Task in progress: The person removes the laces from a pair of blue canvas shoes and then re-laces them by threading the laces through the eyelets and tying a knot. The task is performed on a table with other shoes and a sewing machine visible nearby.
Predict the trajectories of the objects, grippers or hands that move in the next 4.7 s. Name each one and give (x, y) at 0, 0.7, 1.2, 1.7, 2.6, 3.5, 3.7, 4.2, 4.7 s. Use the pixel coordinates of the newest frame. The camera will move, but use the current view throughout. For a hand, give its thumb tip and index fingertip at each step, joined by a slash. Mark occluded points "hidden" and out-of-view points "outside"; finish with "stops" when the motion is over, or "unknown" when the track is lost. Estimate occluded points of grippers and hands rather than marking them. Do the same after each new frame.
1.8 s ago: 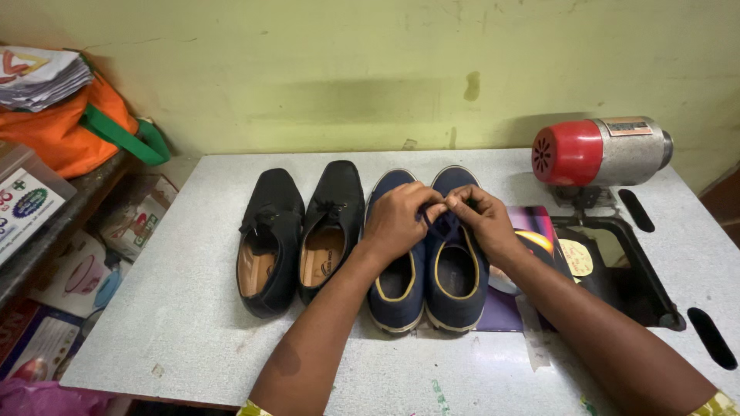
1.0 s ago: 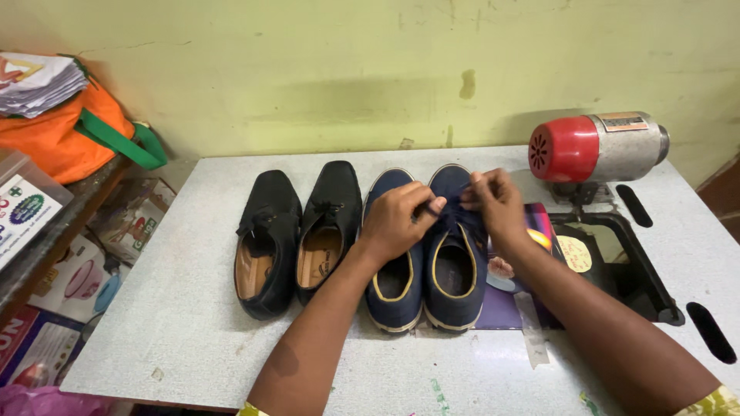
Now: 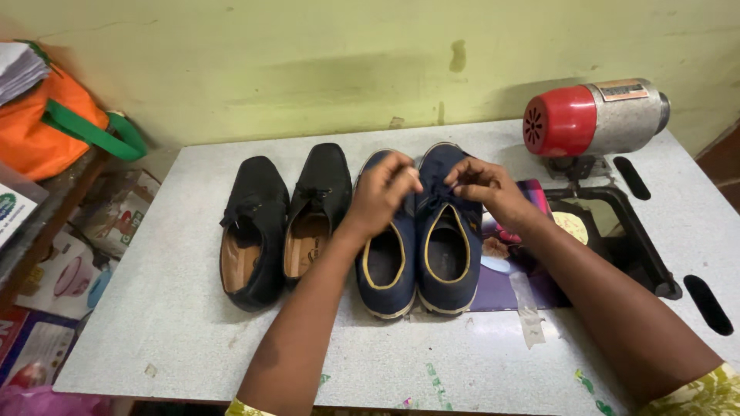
navy blue shoelace: (438, 193) (447, 194) (442, 194) (432, 187) (451, 181) (441, 162) (442, 172) (460, 170) (453, 178)
left hand: (413, 169)/(416, 170) (431, 203)/(432, 187) (430, 203)/(426, 199) (414, 182)/(417, 169) (442, 206)/(439, 197) (425, 187)/(417, 137) (447, 206)/(435, 189) (463, 190)/(459, 181) (456, 201)/(447, 193)
right hand: (460, 194)/(454, 183) (473, 154)/(474, 149) (446, 188)/(450, 187) (448, 199)/(443, 195) (475, 148)/(470, 134) (461, 165)/(457, 144) (463, 199)/(450, 159) (457, 205)/(452, 143) (459, 210)/(479, 206)

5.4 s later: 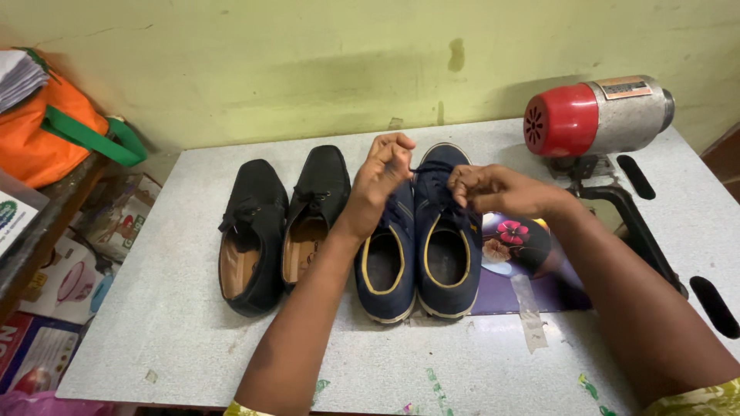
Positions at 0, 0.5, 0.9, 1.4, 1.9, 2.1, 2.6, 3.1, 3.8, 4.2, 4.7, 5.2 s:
blue canvas shoe with yellow trim: (447, 232) (446, 234) (446, 232) (446, 232) (446, 232) (445, 234) (447, 233) (449, 231) (448, 233) (447, 229) (449, 227) (439, 213)
navy blue shoelace: (437, 185) (474, 176) (451, 172) (439, 175) (440, 182) (440, 182) (440, 182) (440, 182) (433, 185) (429, 174) (470, 175) (447, 147)
left hand: (405, 153)/(418, 155) (467, 223)/(462, 192) (426, 190)/(427, 142) (372, 168)/(367, 142) (436, 210)/(436, 191) (429, 208)/(429, 195) (436, 216)/(442, 179) (434, 213)/(430, 191) (441, 215)/(431, 176) (440, 214)/(429, 180) (439, 211)/(431, 181) (429, 198)/(426, 177)
right hand: (472, 213)/(465, 211) (543, 143)/(530, 143) (491, 139)/(512, 146) (510, 163)/(511, 136) (455, 198)/(454, 195) (453, 224)/(451, 199) (456, 221)/(445, 183) (458, 220)/(445, 190) (450, 198)/(451, 195) (444, 204)/(442, 197) (472, 146)/(469, 137) (443, 171)/(437, 136)

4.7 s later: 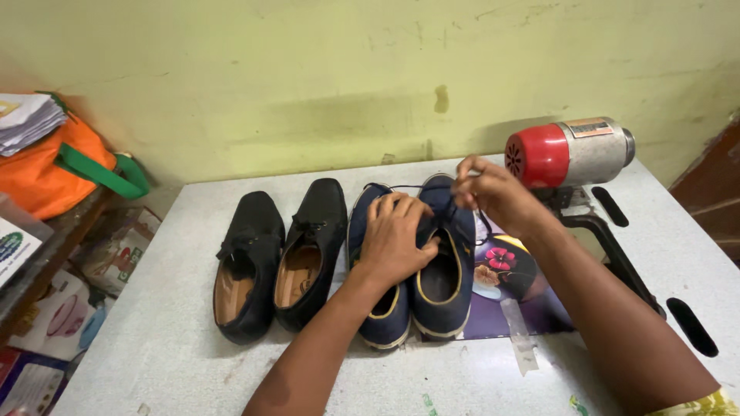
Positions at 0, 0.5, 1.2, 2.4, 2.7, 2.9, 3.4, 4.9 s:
blue canvas shoe with yellow trim: (444, 258) (434, 244) (441, 262) (440, 261) (440, 260) (441, 258) (441, 258) (447, 267)
navy blue shoelace: (462, 209) (441, 183) (465, 209) (449, 225) (467, 221) (466, 212) (442, 221) (444, 227)
left hand: (434, 242)/(426, 215) (425, 230)/(421, 211) (427, 263)/(431, 232) (430, 264)/(431, 228) (431, 263)/(433, 226) (429, 258)/(433, 222) (431, 258)/(430, 225) (442, 246)/(427, 231)
right hand: (463, 183)/(460, 175) (437, 206)/(432, 174) (489, 184)/(484, 175) (457, 234)/(448, 223) (472, 201)/(472, 195) (485, 186)/(494, 186) (443, 221)/(436, 214) (449, 266)/(467, 245)

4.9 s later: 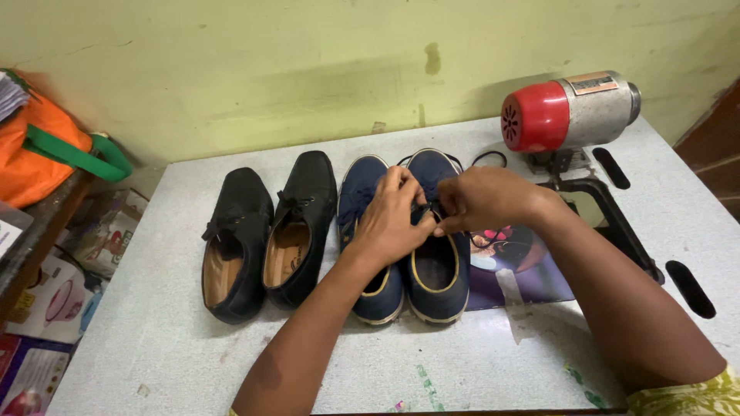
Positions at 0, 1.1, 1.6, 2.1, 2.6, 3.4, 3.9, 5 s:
navy blue shoelace: (432, 196) (426, 195) (426, 193) (415, 200) (406, 202) (422, 195) (414, 198) (427, 199)
left hand: (432, 217)/(416, 201) (428, 190)/(408, 191) (425, 199)/(426, 176) (397, 179)/(393, 175) (347, 174)/(338, 142) (409, 187)/(407, 180) (402, 190)/(395, 168) (429, 207)/(418, 203)
right hand: (440, 237)/(458, 214) (442, 224)/(446, 207) (439, 224)/(444, 208) (439, 224)/(438, 200) (442, 224)/(437, 204) (444, 223)/(447, 205) stops

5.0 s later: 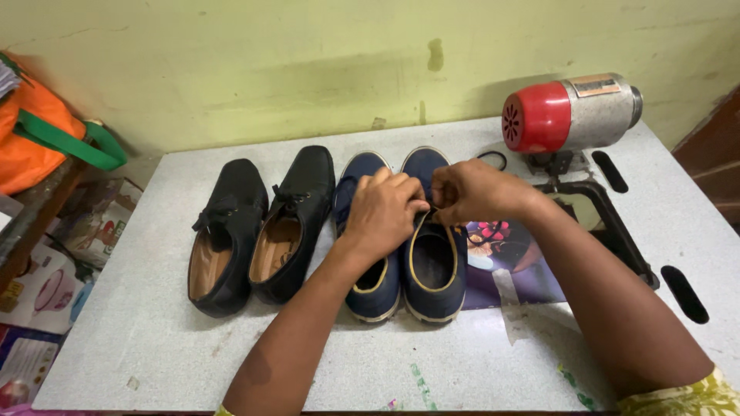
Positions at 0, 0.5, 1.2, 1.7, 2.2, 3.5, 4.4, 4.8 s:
navy blue shoelace: (427, 198) (411, 201) (433, 199) (438, 195) (429, 195) (465, 188) (436, 193) (447, 189)
left hand: (428, 205)/(417, 202) (383, 155)/(374, 159) (427, 223)/(422, 167) (412, 221)/(414, 181) (422, 218)/(410, 200) stops
right hand: (441, 221)/(444, 207) (442, 222)/(443, 205) (435, 225)/(431, 187) (452, 222)/(441, 194) (445, 211)/(446, 200) (464, 154)/(471, 150) (432, 200)/(426, 183) (440, 186)/(437, 175)

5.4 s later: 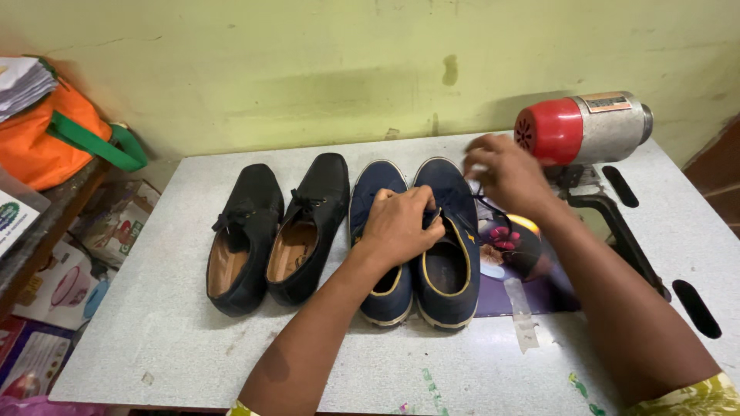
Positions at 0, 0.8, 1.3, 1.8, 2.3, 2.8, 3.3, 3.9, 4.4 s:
navy blue shoelace: (479, 199) (456, 201) (461, 196) (472, 199) (455, 199) (471, 193) (454, 194) (452, 196) (462, 177)
left hand: (440, 222)/(428, 209) (440, 222)/(428, 209) (440, 222)/(426, 210) (441, 220)/(428, 208) (440, 219)/(427, 205) (440, 220)/(427, 208) (441, 220)/(427, 207) (439, 224)/(432, 169) (437, 223)/(437, 172)
right hand: (474, 177)/(469, 171) (457, 209)/(446, 196) (467, 194)/(461, 181) (473, 186)/(478, 184) (452, 207)/(440, 197) (471, 174)/(471, 172) (446, 210)/(436, 187) (444, 211)/(435, 197) (481, 160)/(477, 162)

